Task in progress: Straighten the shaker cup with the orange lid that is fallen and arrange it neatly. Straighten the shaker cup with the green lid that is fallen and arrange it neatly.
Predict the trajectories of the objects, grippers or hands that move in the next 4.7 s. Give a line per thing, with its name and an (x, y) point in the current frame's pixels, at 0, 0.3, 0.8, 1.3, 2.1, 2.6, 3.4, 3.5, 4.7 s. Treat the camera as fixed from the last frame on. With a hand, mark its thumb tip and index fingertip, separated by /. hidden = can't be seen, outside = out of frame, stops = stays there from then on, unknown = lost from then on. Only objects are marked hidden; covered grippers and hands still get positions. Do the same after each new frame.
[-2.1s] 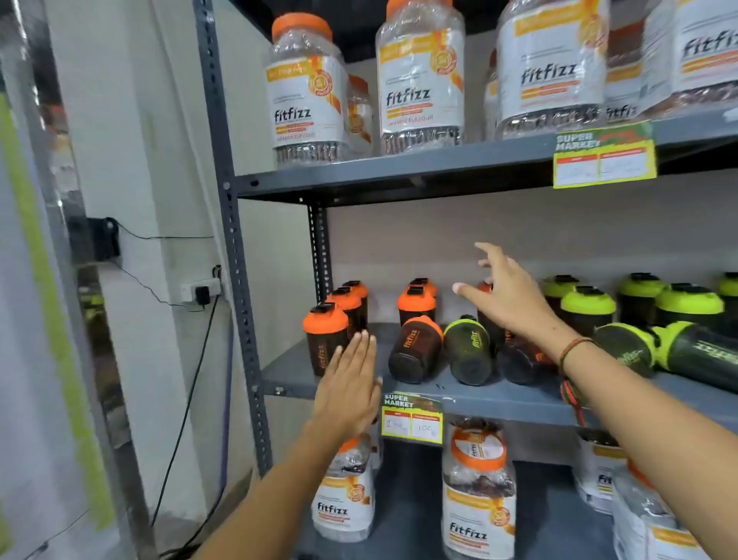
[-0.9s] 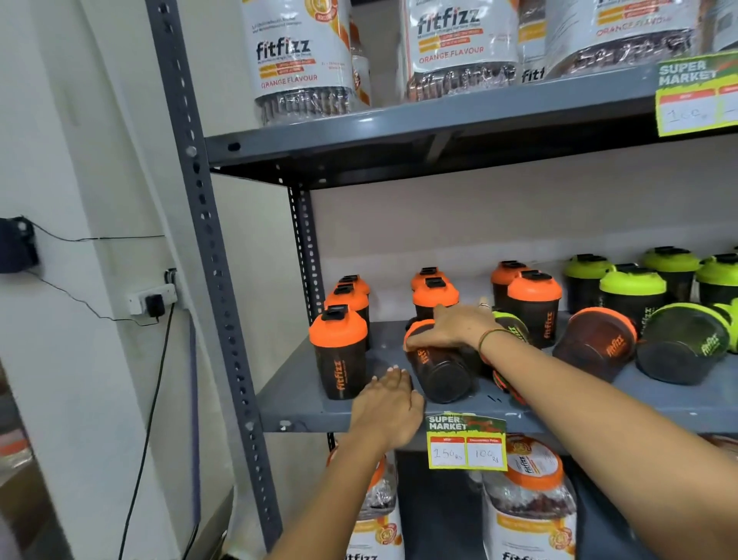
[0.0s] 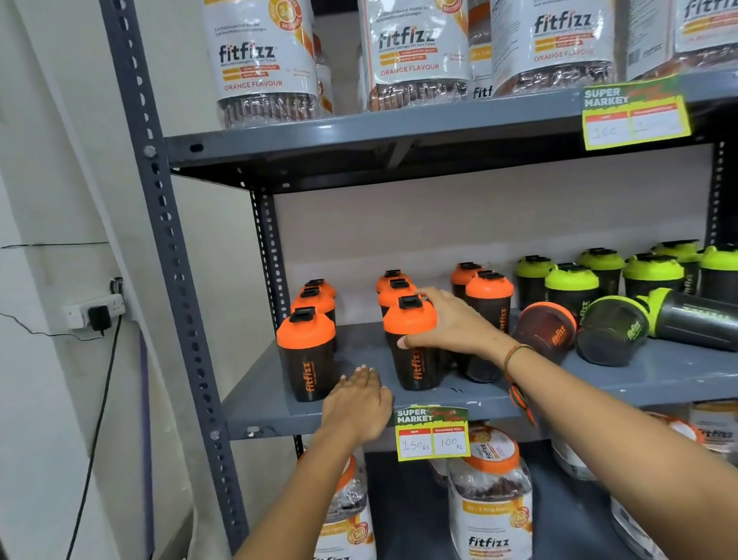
black shaker cup with green lid: (480, 364) (480, 364) (478, 347) (478, 342) (507, 295) (709, 245) outside outside outside
black shaker cup with green lid: (692, 320) (692, 320) (692, 320) (692, 320) (692, 320) (692, 320) (692, 320) (692, 320) (720, 309)
left hand: (384, 384)/(373, 367) (388, 383)/(376, 363) (390, 377)/(381, 360) (390, 376)/(383, 366) (513, 390)/(501, 401) (507, 365)/(494, 371) (510, 364)/(497, 360) (511, 363)/(496, 353) (515, 359)/(497, 345)
right hand: (397, 345)/(410, 295) (429, 281)/(445, 273) (446, 332)/(474, 313) (447, 336)/(469, 309) (485, 287)/(499, 259) (688, 244)/(737, 215) outside outside (698, 314)/outside

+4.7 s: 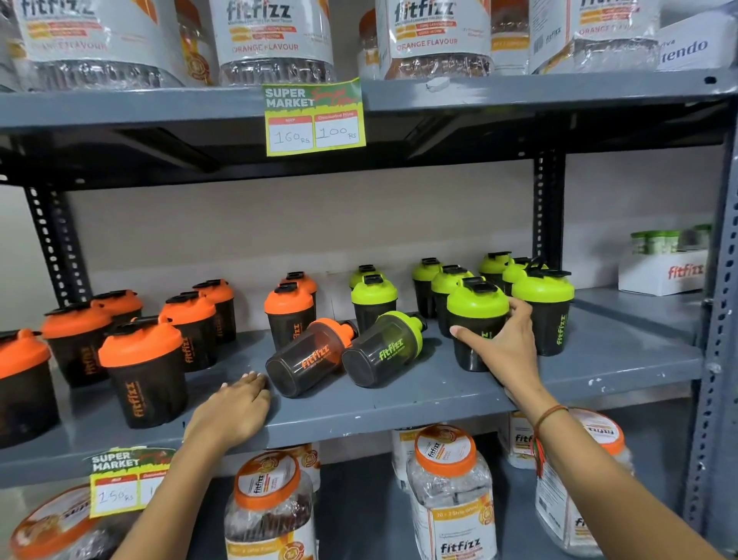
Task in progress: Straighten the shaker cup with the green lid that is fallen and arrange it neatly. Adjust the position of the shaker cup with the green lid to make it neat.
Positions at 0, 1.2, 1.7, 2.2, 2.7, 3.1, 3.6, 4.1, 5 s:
black shaker cup with orange lid: (310, 357) (310, 357) (304, 364) (292, 342) (281, 350) stops
black shaker cup with green lid: (383, 349) (389, 337) (384, 329) (384, 329) (384, 329) (384, 329) (386, 338) stops
left hand: (265, 384)/(266, 367) (263, 387)/(266, 383) (263, 390)/(262, 389) (253, 397)/(249, 392) (249, 397)/(249, 385) (300, 374)/(261, 340) (304, 379)/(280, 352) (300, 380)/(274, 353) (493, 390)/(452, 322)
right hand: (453, 331)/(502, 301) (392, 344)/(383, 347) (339, 351)/(293, 325) (284, 362)/(283, 368) (285, 374)/(252, 370) (382, 356)/(424, 282) (375, 376)/(388, 334) (375, 377)/(392, 333) (518, 309)/(545, 284)

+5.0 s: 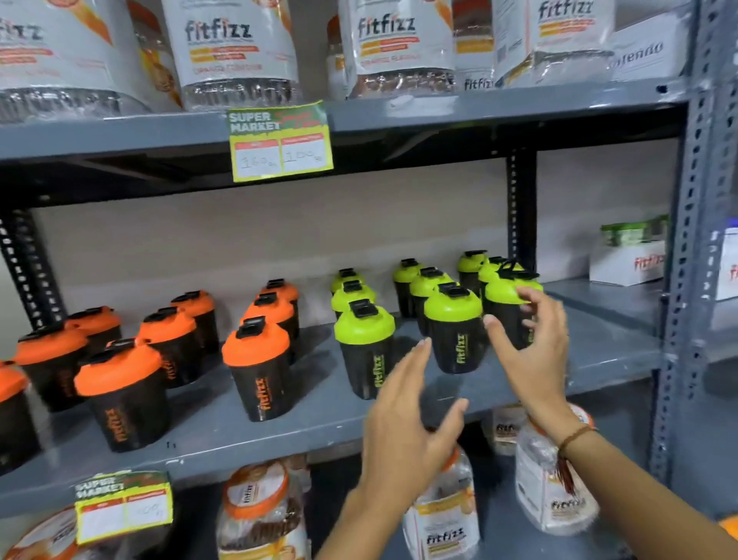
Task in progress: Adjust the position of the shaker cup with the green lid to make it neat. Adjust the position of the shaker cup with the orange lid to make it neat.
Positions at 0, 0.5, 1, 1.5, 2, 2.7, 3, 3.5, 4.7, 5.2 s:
black shaker cup with orange lid: (125, 396) (125, 396) (125, 396) (125, 396) (125, 396) (125, 396) (125, 396) (116, 396) (63, 411) (116, 396)
black shaker cup with green lid: (511, 307) (521, 309) (542, 310) (546, 314) (544, 313) (543, 316) (543, 316) hidden hidden hidden
black shaker cup with green lid: (454, 328) (458, 326) (473, 327) (467, 329) (463, 328) (472, 327) (472, 327) (472, 327) (472, 327) hidden
black shaker cup with orange lid: (12, 418) (12, 418) (12, 418) (12, 418) (12, 418) (12, 418) (12, 418) (12, 418) (12, 418) outside
left hand: (466, 399)/(426, 334) (491, 355)/(448, 332) (508, 352)/(463, 334) (504, 355)/(459, 336) (504, 357)/(455, 335) (484, 351)/(422, 315) (315, 355)/(275, 323) (138, 435)/(91, 390) outside outside
right hand: (490, 315)/(514, 290) (528, 339)/(524, 288) (543, 341)/(535, 302) (552, 347)/(539, 303) (552, 348)/(538, 304) (573, 265)/(596, 233) (394, 295)/(415, 252) (229, 406)/(286, 334) (112, 422)/(154, 351) (99, 441)/(159, 386)

